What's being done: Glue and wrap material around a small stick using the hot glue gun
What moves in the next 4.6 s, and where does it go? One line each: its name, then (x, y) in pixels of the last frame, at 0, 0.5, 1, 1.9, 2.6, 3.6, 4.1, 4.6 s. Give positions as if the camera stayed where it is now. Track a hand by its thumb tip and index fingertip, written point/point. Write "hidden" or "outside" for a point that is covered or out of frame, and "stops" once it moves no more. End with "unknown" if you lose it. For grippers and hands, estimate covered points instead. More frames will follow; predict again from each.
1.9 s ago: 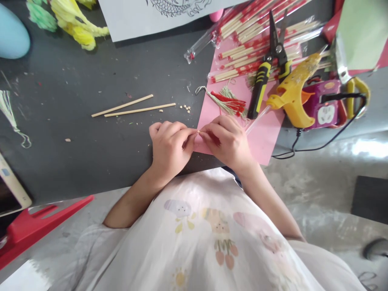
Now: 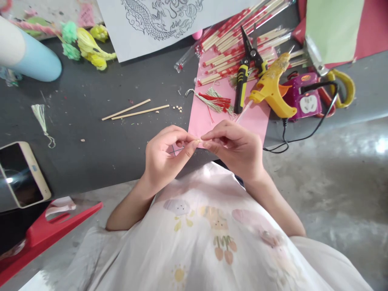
tiny wooden stick piece: (199, 141) (201, 140) (200, 139) (202, 153) (195, 140) (200, 140) (199, 134) (194, 128)
left hand: (201, 144)/(196, 145) (201, 142)/(200, 146) (202, 140)/(202, 147) (199, 153)/(199, 152) (197, 143)/(195, 142) (200, 140)/(199, 148) (199, 133)/(194, 147) (193, 129)/(191, 140)
right hand: (203, 144)/(203, 141) (208, 144)/(204, 144) (209, 144)/(205, 142) (208, 156)/(213, 150) (210, 150)/(214, 153) (210, 144)/(201, 144) (213, 141)/(204, 138) (219, 138)/(223, 141)

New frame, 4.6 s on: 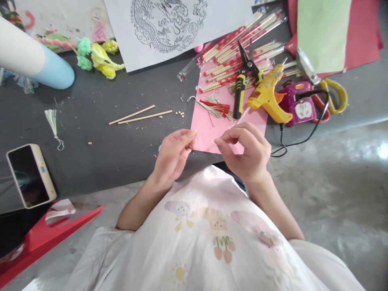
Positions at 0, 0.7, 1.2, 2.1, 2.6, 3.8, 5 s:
tiny wooden stick piece: (195, 132) hidden hidden hidden (213, 150) (212, 151) (208, 149)
left hand: (195, 133)/(193, 143) (187, 132)/(187, 134) (201, 143)/(200, 142) (211, 148)/(212, 144) (215, 150)/(212, 155) (214, 151)/(211, 155) (211, 150)/(209, 153)
right hand: (219, 141)/(223, 144) (227, 143)/(231, 144) (212, 143)/(209, 140) (223, 149)/(223, 149) (220, 153)/(218, 157) (217, 153)/(217, 150) (215, 155)/(208, 150)

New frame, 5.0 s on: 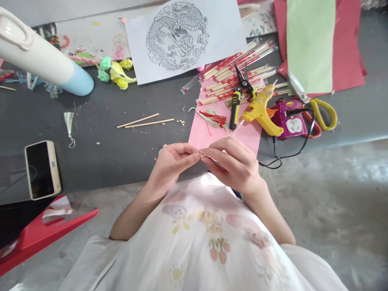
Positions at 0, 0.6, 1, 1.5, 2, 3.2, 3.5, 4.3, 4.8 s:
tiny wooden stick piece: (201, 154) (198, 156) (197, 156) (195, 155) (192, 150) (197, 153) (194, 150) (192, 150) (187, 149)
left hand: (204, 155)/(203, 158) (201, 156)/(199, 160) (200, 157)/(198, 159) (198, 154)/(197, 153) (196, 149)/(193, 155) (200, 152)/(198, 157) (195, 150)/(195, 156) (192, 149)/(192, 155) (188, 150)/(186, 158)
right hand: (208, 160)/(201, 155) (205, 161)/(199, 156) (203, 161)/(197, 155) (205, 158)/(201, 154) (209, 155)/(204, 150) (201, 159)/(197, 152) (210, 157)/(208, 151) (256, 123)/(272, 111) (258, 121)/(270, 115)

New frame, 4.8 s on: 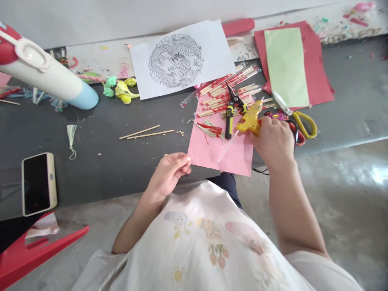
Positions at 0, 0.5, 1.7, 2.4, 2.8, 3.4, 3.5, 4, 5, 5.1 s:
yellow hot glue gun: (250, 119) hidden (231, 171) (229, 171) (229, 172) (230, 172) stops
tiny wooden stick piece: (189, 158) (186, 152) stops
left hand: (189, 159)/(188, 166) (186, 152)/(186, 161) (187, 148)/(189, 154) stops

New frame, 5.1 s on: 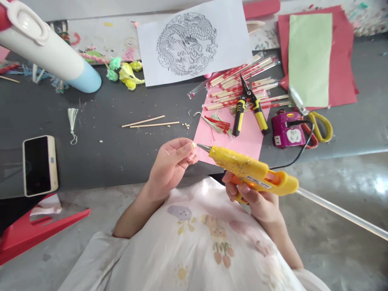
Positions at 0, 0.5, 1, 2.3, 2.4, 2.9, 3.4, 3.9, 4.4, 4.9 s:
yellow hot glue gun: (250, 172) (247, 172) (248, 173) (257, 182) (258, 183) (250, 185) stops
left hand: (192, 144)/(195, 146) (194, 144)/(197, 147) (194, 144)/(197, 149) (193, 148)/(196, 156) (193, 148)/(196, 156) (194, 150)/(196, 157) stops
right hand: (242, 187)/(226, 180) (240, 186)/(226, 185) (239, 188)/(227, 184) (245, 196)/(232, 196) (244, 198)/(233, 198) (237, 195)/(231, 194) (241, 199)/(234, 202) (241, 200)/(234, 201) (238, 199)/(232, 197) (238, 198)/(232, 198)

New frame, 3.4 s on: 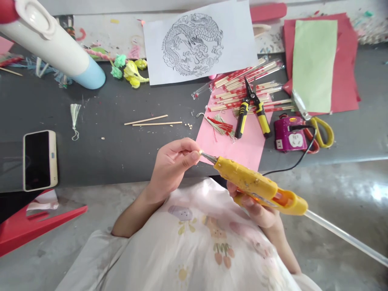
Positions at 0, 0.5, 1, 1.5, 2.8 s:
yellow hot glue gun: (256, 187) (256, 187) (255, 187) (256, 186) (275, 141)
tiny wooden stick piece: (200, 152) (200, 152) (200, 152) (199, 152) (190, 141)
left hand: (201, 152)/(200, 159) (201, 153)/(200, 160) (200, 153)/(199, 159) (200, 152)/(199, 160) (189, 142)/(189, 145)
right hand: (244, 201)/(237, 204) (243, 203)/(237, 203) (241, 201)/(234, 200) (240, 201)/(235, 200) (269, 154)/(275, 145)

